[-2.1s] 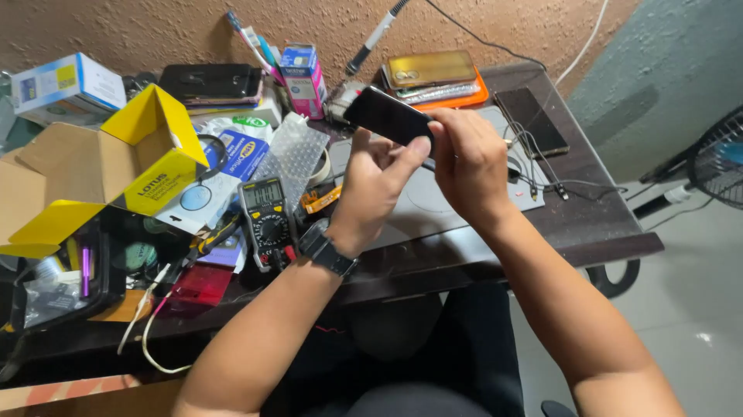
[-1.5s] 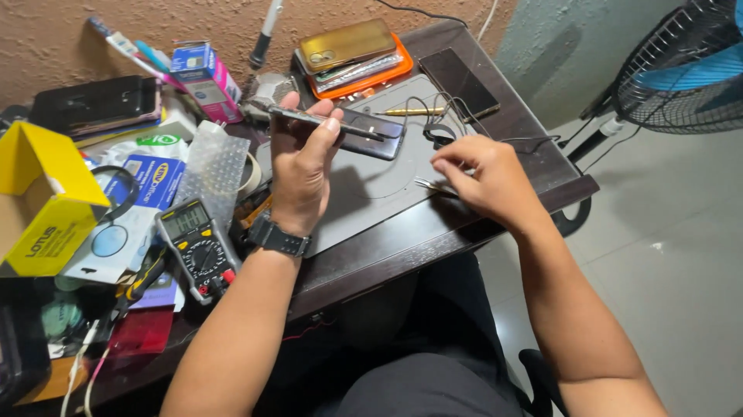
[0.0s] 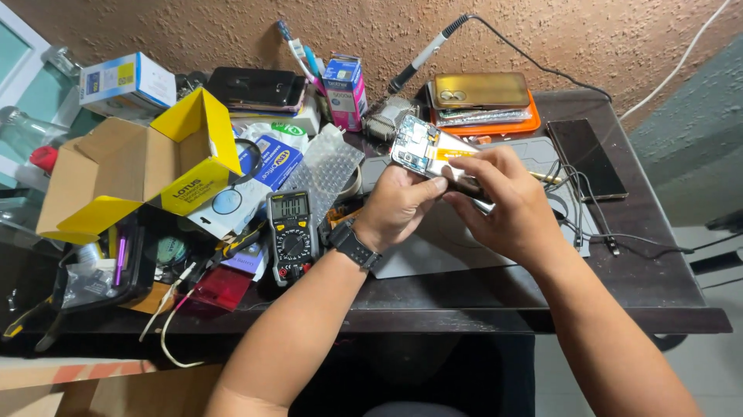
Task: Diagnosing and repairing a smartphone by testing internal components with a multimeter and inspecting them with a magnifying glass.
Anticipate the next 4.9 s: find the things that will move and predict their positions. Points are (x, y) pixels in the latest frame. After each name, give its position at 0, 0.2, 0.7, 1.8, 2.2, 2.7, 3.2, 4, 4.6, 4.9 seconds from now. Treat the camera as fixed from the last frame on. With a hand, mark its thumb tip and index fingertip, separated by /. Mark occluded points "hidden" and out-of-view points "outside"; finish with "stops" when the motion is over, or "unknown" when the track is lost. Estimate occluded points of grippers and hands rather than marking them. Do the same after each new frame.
opened smartphone with exposed board: (439, 153) (436, 152) (438, 151) (440, 166) (440, 168) (439, 168) (438, 167) (420, 155) (434, 151) (433, 153)
metal tweezers: (467, 189) (466, 191) (468, 191) (479, 204) (467, 214) (464, 214) (466, 208) (501, 157) (511, 151) (509, 158)
left hand: (452, 178)/(449, 140) (446, 178)/(443, 147) (456, 173)/(448, 140) (465, 190)/(422, 149) (470, 193)/(423, 151) (467, 194)/(421, 151) (467, 194)/(417, 148) (414, 133)/(411, 137) (365, 128)/(410, 148) (362, 124)/(410, 142)
right hand: (452, 190)/(449, 160) (459, 185)/(443, 165) (464, 186)/(449, 169) (483, 199)/(479, 188) (468, 211)/(460, 200) (466, 209)/(457, 201) (464, 206)/(458, 197) (485, 158)/(479, 146) (495, 155)/(492, 143) (490, 159)/(488, 145)

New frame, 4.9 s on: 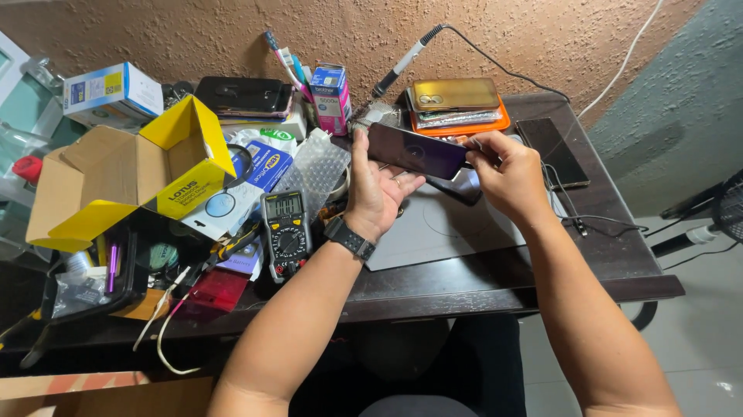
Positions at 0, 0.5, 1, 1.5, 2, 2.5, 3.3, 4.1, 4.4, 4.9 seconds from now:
opened smartphone with exposed board: (417, 151) (418, 153) (425, 157) (435, 178) (442, 185) (455, 206) (434, 237) stops
metal tweezers: (485, 152) (489, 157) (503, 168) (511, 201) hidden hidden hidden (486, 267) stops
left hand: (352, 124)/(394, 142) (355, 121)/(396, 140) (362, 127)/(400, 145) (381, 135)/(421, 152) (405, 139)/(433, 156) (431, 150)/(456, 170) (390, 245)/(381, 230) (306, 358)/(296, 364) (304, 361)/(289, 347) (354, 342)/(368, 336)
right hand: (468, 154)/(466, 141) (474, 156)/(470, 145) (484, 166)/(479, 158) (487, 196)/(486, 189) (479, 206)/(482, 188) (469, 233)/(464, 184) (458, 258)/(439, 221) (489, 266)/(476, 260) (438, 304)/(431, 304) (387, 369)/(371, 339)

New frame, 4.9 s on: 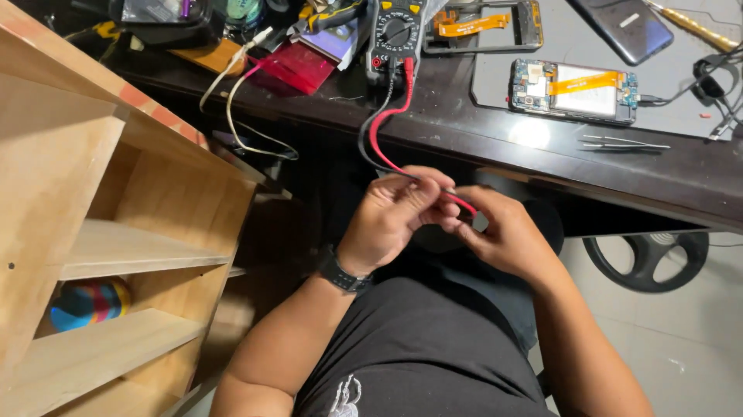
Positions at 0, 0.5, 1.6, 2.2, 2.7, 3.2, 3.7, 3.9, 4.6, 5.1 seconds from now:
multimeter probe with red lead: (470, 210) (483, 210) (624, 152) (577, 11) (615, 18) (582, 33) (577, 39) stops
multimeter probe with black lead: (456, 208) hidden (617, 149) (558, 12) (535, 31) (531, 44) (531, 45) (533, 43) stops
left hand: (435, 183)/(450, 183) (520, 210)/(542, 208) (535, 44)/(540, 5) (565, 47)/outside (548, 48)/(553, 39) (541, 58)/(540, 49) stops
right hand: (450, 226)/(443, 191) (478, 224)/(483, 236) (598, 142)/(579, 145) (548, 27)/(572, 39) (591, 3)/outside (560, 55)/(561, 40) (549, 69)/(551, 53) (550, 69)/(552, 54) stops

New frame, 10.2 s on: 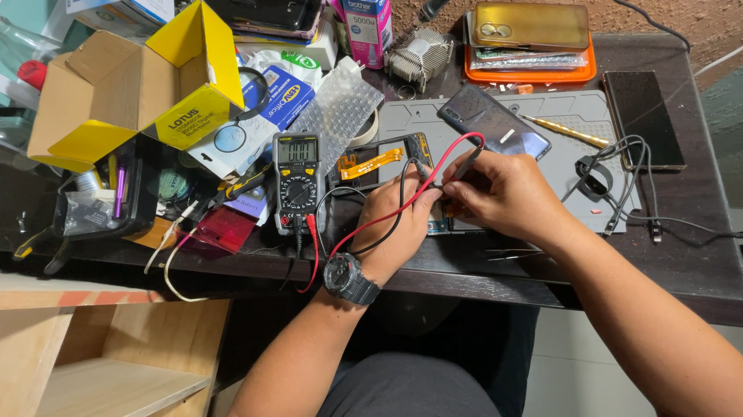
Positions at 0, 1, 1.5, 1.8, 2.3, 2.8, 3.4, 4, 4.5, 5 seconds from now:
multimeter probe with red lead: (467, 163) (483, 169) (471, 308) (497, 347) (478, 310) hidden hidden hidden hidden hidden
multimeter probe with black lead: (426, 175) (444, 192) (467, 297) (481, 335) (469, 320) hidden hidden hidden hidden hidden
left hand: (434, 187)/(431, 178) (438, 209)/(445, 197) (443, 260)/(443, 266) (445, 303)/(452, 316) outside/(445, 404) outside outside (417, 215)/(413, 228) (408, 186)/(413, 201) (401, 185)/(402, 198)
right hand: (451, 192)/(445, 181) (462, 178)/(448, 171) (467, 308)/(450, 290) (490, 359)/(488, 344) (465, 323)/(459, 304) (411, 278)/(417, 275) (396, 271)/(398, 261) (405, 329)/(398, 308) (486, 165)/(486, 160) (471, 163)/(461, 161)

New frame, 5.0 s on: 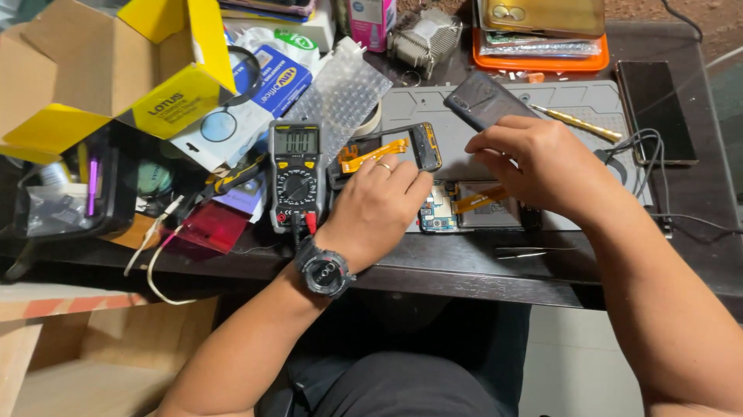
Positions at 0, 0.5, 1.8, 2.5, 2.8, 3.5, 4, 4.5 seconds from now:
left hand: (411, 179)/(412, 193) (438, 242)/(438, 179) (437, 241)/(439, 147) (432, 240)/(433, 144) (435, 239)/(430, 142) (441, 239)/(441, 153) (446, 241)/(445, 169) (448, 238)/(449, 170)
right hand: (485, 155)/(474, 153) (489, 199)/(473, 170) (484, 240)/(471, 185) (487, 235)/(470, 179) (489, 232)/(475, 179) (456, 196)/(448, 175) (449, 197)/(454, 191) (448, 197)/(458, 194)

